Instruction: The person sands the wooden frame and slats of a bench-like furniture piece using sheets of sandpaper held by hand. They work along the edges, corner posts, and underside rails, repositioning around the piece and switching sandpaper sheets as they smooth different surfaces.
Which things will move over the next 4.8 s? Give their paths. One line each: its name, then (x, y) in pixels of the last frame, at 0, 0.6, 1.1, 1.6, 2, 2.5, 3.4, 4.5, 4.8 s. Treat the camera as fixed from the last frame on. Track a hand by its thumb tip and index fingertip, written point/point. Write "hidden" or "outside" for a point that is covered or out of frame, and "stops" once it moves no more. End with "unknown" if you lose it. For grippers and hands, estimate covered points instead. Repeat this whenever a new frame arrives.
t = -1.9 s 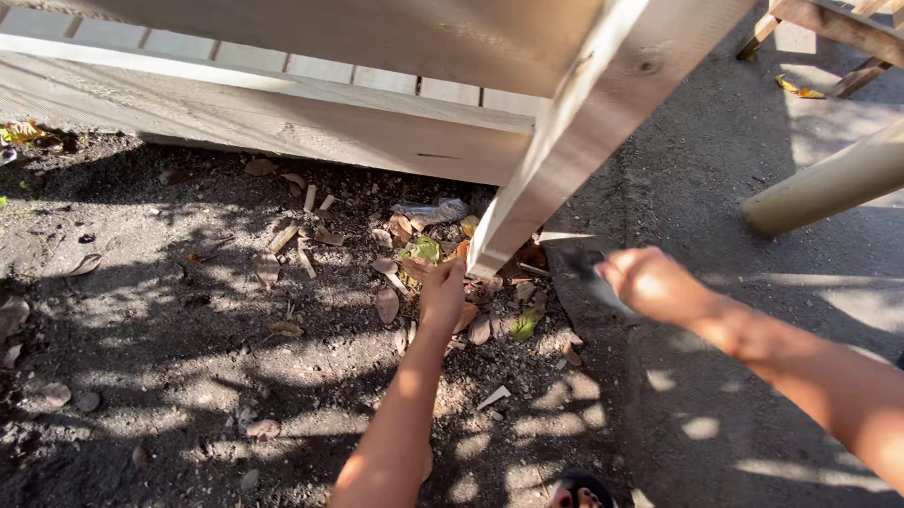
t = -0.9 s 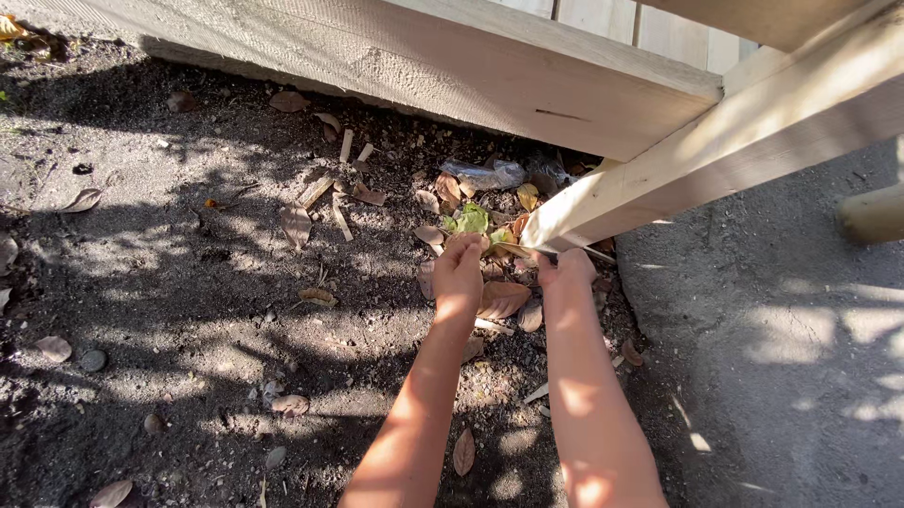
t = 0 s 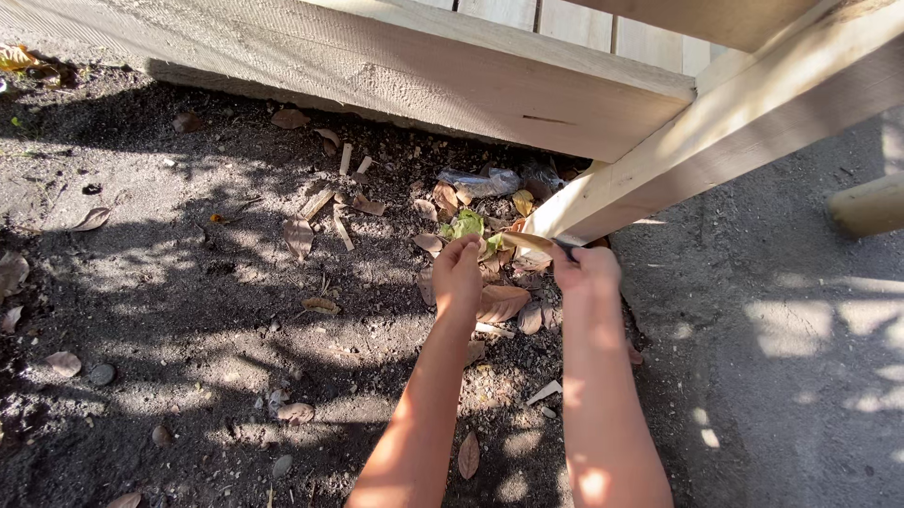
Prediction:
tan and dark gray sandpaper sheet: (540, 246) (535, 214) (526, 216) (528, 222) (532, 222) (524, 218) (533, 252) (546, 251) (545, 246)
left hand: (475, 246)/(480, 238) (478, 243)/(480, 235) (465, 243)/(472, 235) (480, 238)/(485, 229) (470, 236)/(476, 231) (466, 231)/(470, 223) (492, 244)/(499, 234) stops
right hand: (581, 237)/(575, 227) (585, 227)/(570, 223) (572, 224)/(552, 218) (564, 236)/(546, 228) (569, 242)/(560, 231) (559, 238)/(546, 223) (556, 241)/(548, 226) (576, 247)/(563, 235) (586, 242)/(566, 235)

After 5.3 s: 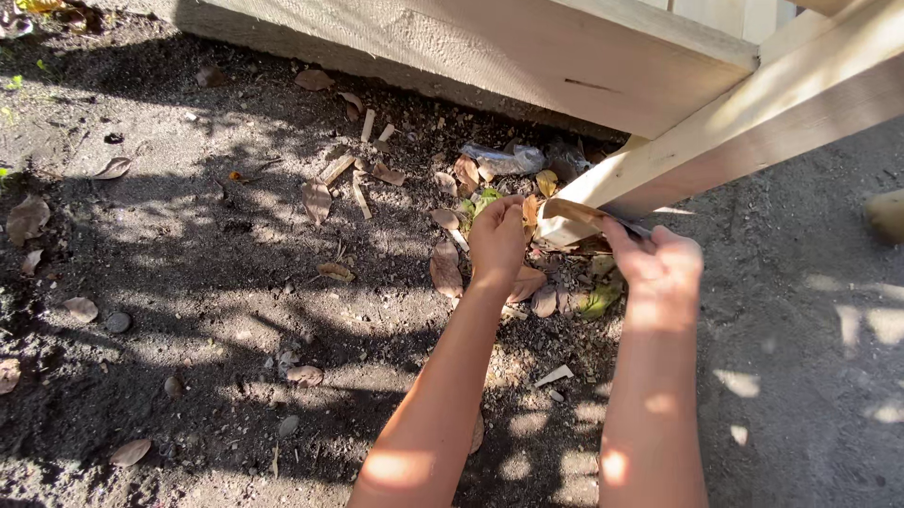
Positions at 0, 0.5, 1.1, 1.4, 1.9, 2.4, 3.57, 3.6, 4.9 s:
tan and dark gray sandpaper sheet: (586, 216) (585, 217) (561, 241) (585, 244) (595, 236) (831, 201) (598, 216) (617, 212) (673, 189)
left hand: (515, 208)/(525, 200) (513, 211)/(520, 203) (513, 212)/(521, 205) (517, 224)/(524, 216) (517, 225)/(523, 216) (512, 217)/(522, 208) (525, 199)/(535, 190) (528, 200)/(538, 193) (530, 188)/(536, 178)
right hand: (646, 220)/(617, 201) (646, 220)/(619, 209) (606, 225)/(593, 215) (615, 236)/(599, 227) (626, 236)/(608, 231) (822, 224)/(816, 190) (661, 240)/(613, 217) (686, 234)/(629, 212) (722, 187)/(680, 176)

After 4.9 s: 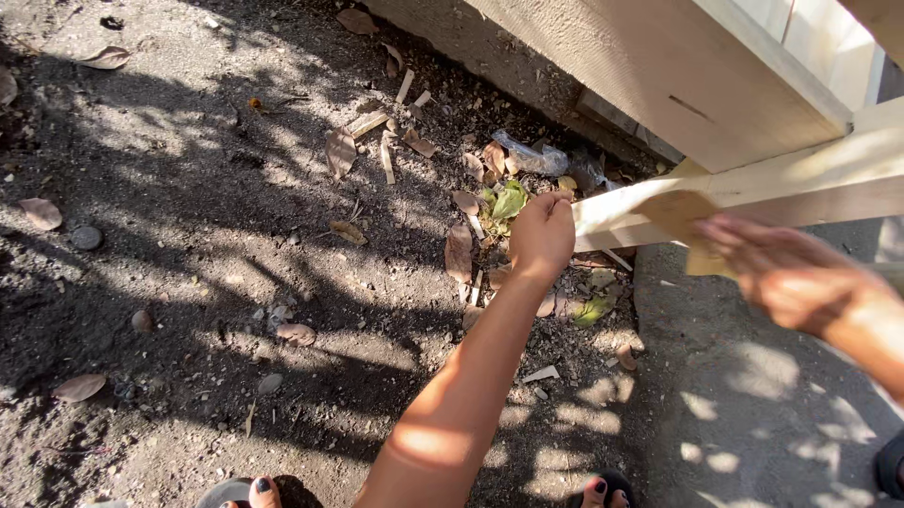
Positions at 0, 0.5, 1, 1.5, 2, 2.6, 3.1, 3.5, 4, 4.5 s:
tan and dark gray sandpaper sheet: (689, 229) (608, 241) (601, 240) (749, 205) (757, 215) (891, 175) (609, 185) (815, 194) outside outside
left hand: (563, 197)/(567, 188) (559, 198)/(563, 190) (561, 190)/(566, 185) (570, 182)/(566, 177) (564, 185)/(558, 175) (586, 191)/(579, 183) (537, 176)/(535, 165) (562, 179)/(559, 172) outside outside
right hand: (731, 237)/(700, 219) (656, 266)/(621, 239) (649, 267)/(613, 244) (785, 262)/(748, 225) (824, 266)/(781, 220) (852, 254)/(835, 195) (580, 228)/(583, 231) (779, 267)/(752, 223) outside outside

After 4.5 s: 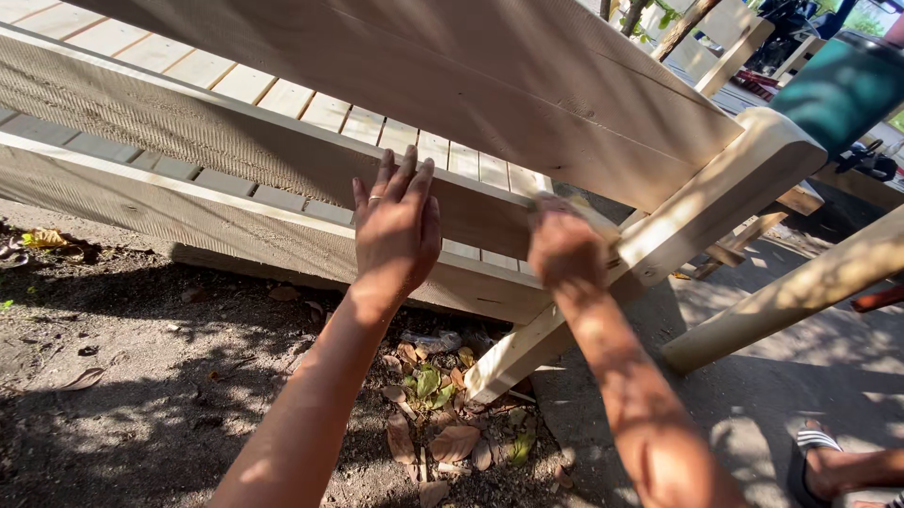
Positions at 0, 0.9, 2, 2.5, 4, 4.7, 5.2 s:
tan and dark gray sandpaper sheet: (568, 223) (460, 196) (689, 307) (546, 308) (707, 235) (655, 247) (691, 241)
left hand: (428, 201)/(427, 162) (362, 159)/(350, 112) (564, 299)/(576, 248) (560, 220)/(573, 211) (559, 193)/(519, 180) (561, 200)/(528, 184) (560, 209)/(524, 194)
right hand: (534, 226)/(532, 213) (459, 235)/(433, 216) (692, 309)/(692, 330) (547, 318)/(526, 315) (691, 245)/(670, 219) (612, 254)/(609, 233) (651, 231)/(639, 237)

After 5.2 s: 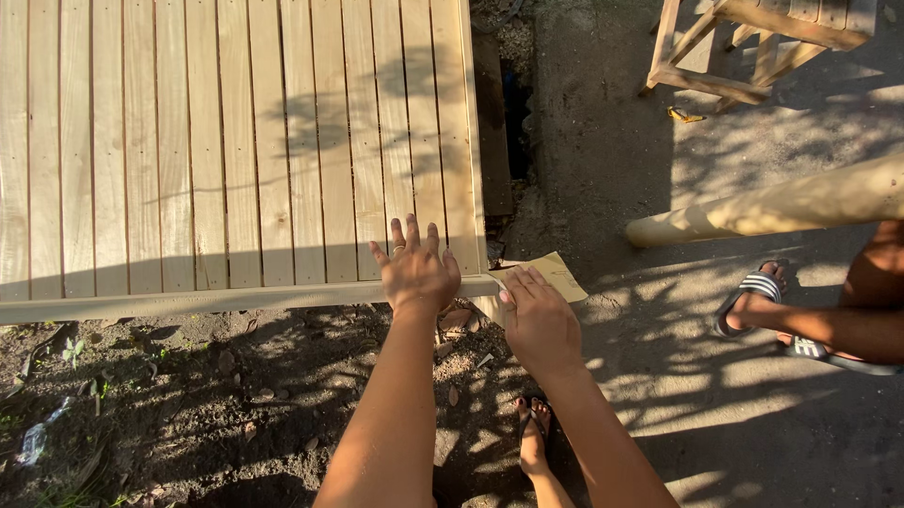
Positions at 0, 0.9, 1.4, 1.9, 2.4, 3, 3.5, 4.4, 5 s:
tan and dark gray sandpaper sheet: (542, 281) (521, 280) (533, 275) (538, 274) (540, 284) (502, 271) (521, 281) (511, 272) (517, 268)
left hand: (448, 256)/(430, 224) (440, 260)/(423, 245) (439, 260)/(421, 253) (439, 260)/(424, 252) (439, 260)/(424, 253) stops
right hand: (501, 291)/(509, 272) (488, 293)/(483, 263) (488, 298)/(480, 277) (493, 290)/(493, 276) (490, 289)/(492, 277) (513, 279)/(512, 272) (529, 283)/(519, 274) (517, 295)/(515, 271) (492, 303)/(496, 269)

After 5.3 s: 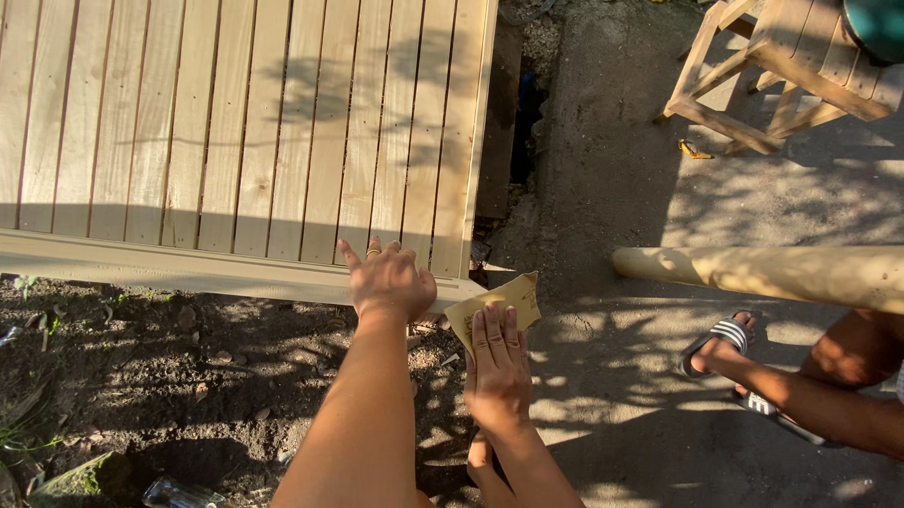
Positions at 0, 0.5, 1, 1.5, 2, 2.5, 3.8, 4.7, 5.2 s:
tan and dark gray sandpaper sheet: (494, 312) (496, 297) (499, 286) (494, 289) (496, 302) (491, 290) (466, 299) (455, 291) (464, 292)
right hand: (471, 345)/(479, 309) (472, 342)/(477, 307) (468, 310)/(476, 278) (463, 330)/(465, 297) (465, 339)/(466, 305) (492, 326)/(497, 293) (458, 299)/(461, 287) (459, 289)/(465, 311) (468, 294)/(476, 316)

